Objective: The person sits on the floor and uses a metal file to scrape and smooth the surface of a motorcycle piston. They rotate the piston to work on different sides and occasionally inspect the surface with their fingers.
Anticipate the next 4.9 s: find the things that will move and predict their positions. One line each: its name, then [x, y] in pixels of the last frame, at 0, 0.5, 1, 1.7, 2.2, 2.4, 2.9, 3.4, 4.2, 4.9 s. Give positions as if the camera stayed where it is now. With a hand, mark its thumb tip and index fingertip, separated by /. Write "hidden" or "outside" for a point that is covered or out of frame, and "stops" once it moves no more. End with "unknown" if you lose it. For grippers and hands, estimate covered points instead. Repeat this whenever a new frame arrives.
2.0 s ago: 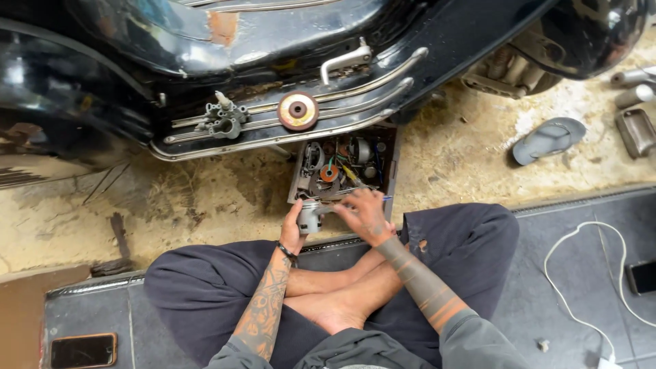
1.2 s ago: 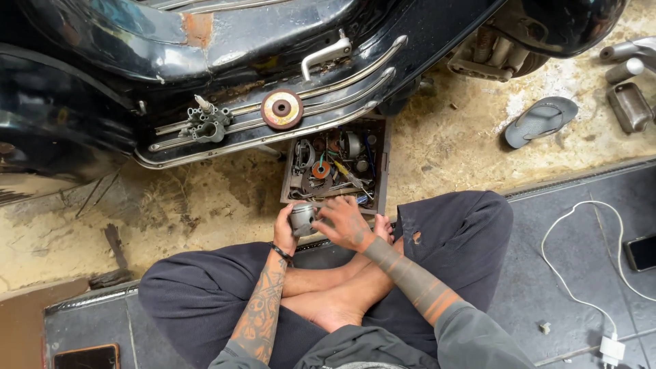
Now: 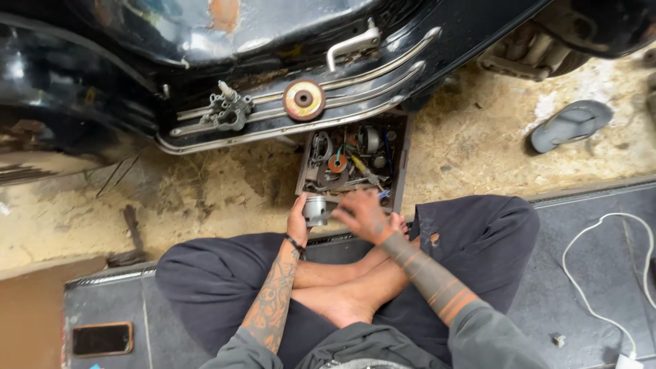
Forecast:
gray metal piston: [316, 211] [317, 212] [312, 210] [314, 213] [315, 212] [316, 212] [316, 213] [322, 215] [323, 217] [329, 222]
left hand: [304, 194]/[312, 194] [307, 195]/[313, 198] [304, 192]/[307, 189] [303, 193]/[309, 198] [305, 195]/[311, 198] [307, 191]/[311, 197] [306, 195]/[311, 199] [310, 199]/[321, 197] [315, 200]/[330, 194] [319, 202]/[332, 199]
right hand: [332, 213]/[341, 213] [345, 200]/[353, 199] [334, 211]/[342, 211] [340, 201]/[346, 203] [332, 208]/[340, 211] [330, 214]/[341, 217] [341, 199]/[350, 203] [345, 197]/[352, 198] [335, 202]/[342, 208] [340, 208]/[351, 214]

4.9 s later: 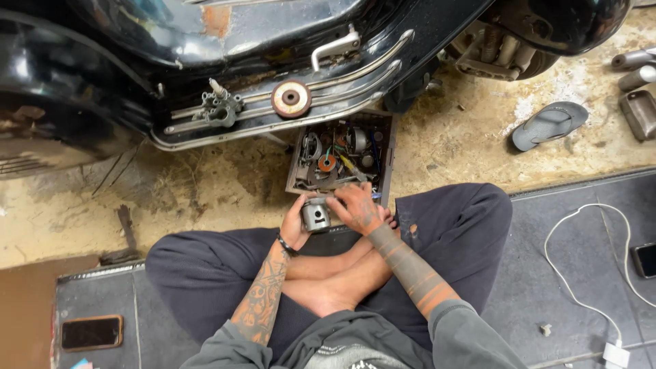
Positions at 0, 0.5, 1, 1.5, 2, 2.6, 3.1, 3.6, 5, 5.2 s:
left hand: [306, 195]/[318, 193] [302, 206]/[307, 197] [302, 204]/[305, 197] [299, 205]/[304, 200] [308, 206]/[315, 198] [305, 201]/[313, 191] [302, 190]/[308, 184] [305, 189]/[311, 193] [312, 193]/[309, 182] [310, 193]/[309, 183]
right hand: [325, 199]/[337, 206] [315, 217]/[334, 217] [315, 211]/[337, 216] [311, 207]/[333, 209] [312, 220]/[332, 220] [318, 207]/[335, 212] [316, 209]/[337, 210] [327, 199]/[346, 202] [333, 192]/[350, 197] [326, 200]/[343, 203]

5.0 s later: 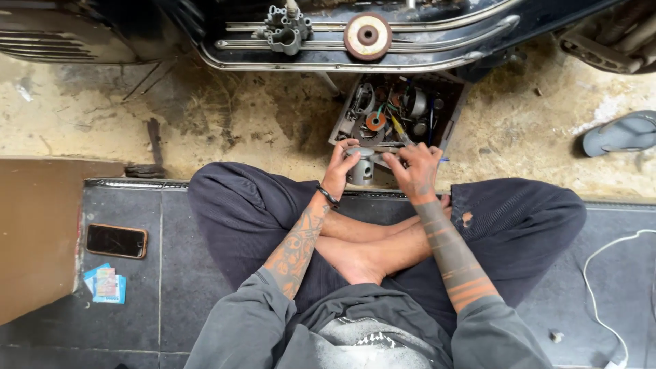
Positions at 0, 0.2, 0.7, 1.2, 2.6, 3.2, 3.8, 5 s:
gray metal piston: [360, 166] [360, 166] [361, 167] [363, 169] [349, 228] [334, 179] [387, 38] [360, 12]
wire brush with blue-tipped handle: [404, 158] [398, 157] [401, 157] [400, 157] [428, 189] [509, 153] [487, 13] outside
left hand: [359, 152]/[357, 139] [359, 153]/[358, 141] [363, 156]/[360, 142] [362, 155]/[364, 144] [349, 209]/[371, 196] [319, 157]/[343, 146] [367, 21]/outside outside
right hand: [384, 157]/[399, 166] [374, 164]/[390, 171] [376, 161]/[392, 169] [374, 163]/[392, 171] [379, 196]/[408, 195] [454, 166]/[482, 166] [436, 44]/[455, 43] [400, 9]/[408, 4]

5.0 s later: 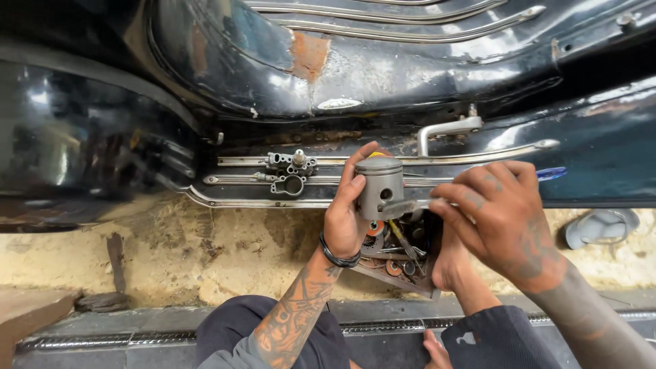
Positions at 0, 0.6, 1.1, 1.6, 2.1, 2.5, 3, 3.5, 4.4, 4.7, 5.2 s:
gray metal piston: [380, 188] [391, 187] [398, 197] [396, 205] [369, 184] [365, 190] [366, 183] [372, 189] stops
wire brush with blue-tipped handle: [473, 192] [458, 242] [481, 250] [450, 264] [452, 249] [438, 248] [443, 249] [459, 250] [464, 248] [466, 250] [452, 249]
left hand: [361, 179]/[375, 146] [390, 197]/[387, 157] [406, 213]/[393, 166] [399, 221]/[401, 175] [376, 197]/[368, 158] [369, 212]/[361, 171] [369, 197]/[364, 162] [377, 205]/[370, 167] [371, 192]/[367, 149] [381, 192]/[368, 151] [382, 196]/[372, 152]
right hand: [431, 202]/[437, 194] [437, 235]/[440, 254] [439, 228]/[451, 237] [422, 229]/[413, 254] [442, 259]/[442, 231] [438, 249]/[416, 266] [444, 253]/[432, 246] [460, 248]/[464, 273] [473, 264]/[460, 243] [478, 273]/[464, 239] [453, 261]/[442, 233]

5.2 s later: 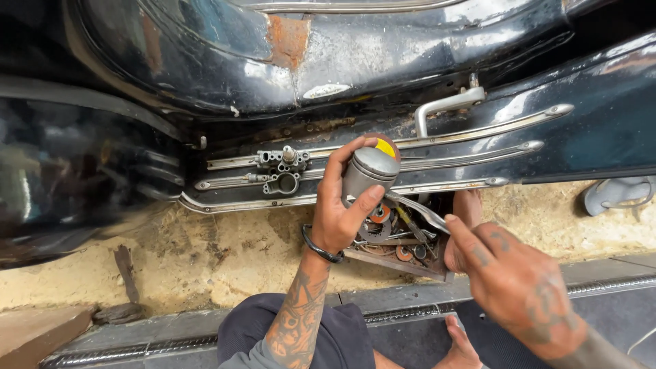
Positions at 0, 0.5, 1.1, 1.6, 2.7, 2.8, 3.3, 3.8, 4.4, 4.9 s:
gray metal piston: [368, 178] [358, 184] [358, 189] [380, 190] [420, 213] [413, 207] [413, 208] [440, 234] [387, 199] [389, 207]
wire brush with blue-tipped handle: [461, 236] [444, 237] [432, 241] [451, 230] [423, 226] [416, 218] [390, 193] [435, 175] [463, 187] [457, 207]
left hand: [379, 188]/[364, 141] [369, 200]/[352, 147] [369, 206]/[354, 158] [396, 202]/[374, 152] [424, 243]/[424, 179] [419, 235]/[418, 179] [425, 231]/[426, 176] [459, 263]/[446, 215] [377, 214]/[386, 175] [386, 220]/[384, 178]
right hand: [464, 248]/[449, 220] [446, 235]/[420, 233] [434, 235]/[417, 248] [446, 232]/[430, 222] [450, 241]/[437, 261] [444, 233]/[426, 256] [442, 254]/[446, 237] [424, 180]/[419, 180] [457, 197]/[433, 183] [425, 224]/[447, 229]

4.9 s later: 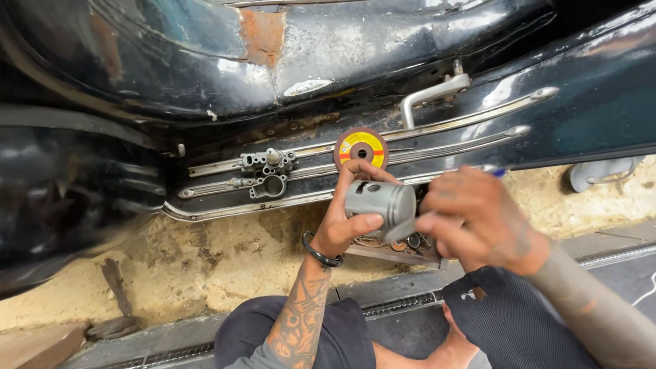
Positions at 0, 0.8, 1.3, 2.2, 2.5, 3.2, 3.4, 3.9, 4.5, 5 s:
gray metal piston: [380, 206] [394, 210] [387, 200] [393, 210] [384, 199] [376, 206] [374, 207] [376, 205] [379, 203] [383, 208]
wire brush with blue-tipped handle: [449, 202] [461, 204] [482, 174] [499, 168] [512, 158] [494, 177] [487, 174] [469, 195] [487, 179] [472, 193]
left hand: [378, 220]/[373, 175] [398, 241]/[387, 174] [375, 205]/[396, 159] [409, 240]/[396, 189] [402, 224]/[385, 173] [377, 225]/[373, 166] [373, 224]/[372, 164] [379, 216]/[373, 166] [373, 206]/[371, 167] [364, 197]/[373, 178]
right hand: [418, 221]/[439, 224] [439, 220]/[451, 215] [438, 193]/[459, 190] [444, 187]/[450, 179] [471, 148]/[470, 160] [474, 191]/[457, 161] [479, 199]/[462, 165] [457, 209]/[441, 190] [457, 183]/[460, 178] [440, 189]/[445, 189]

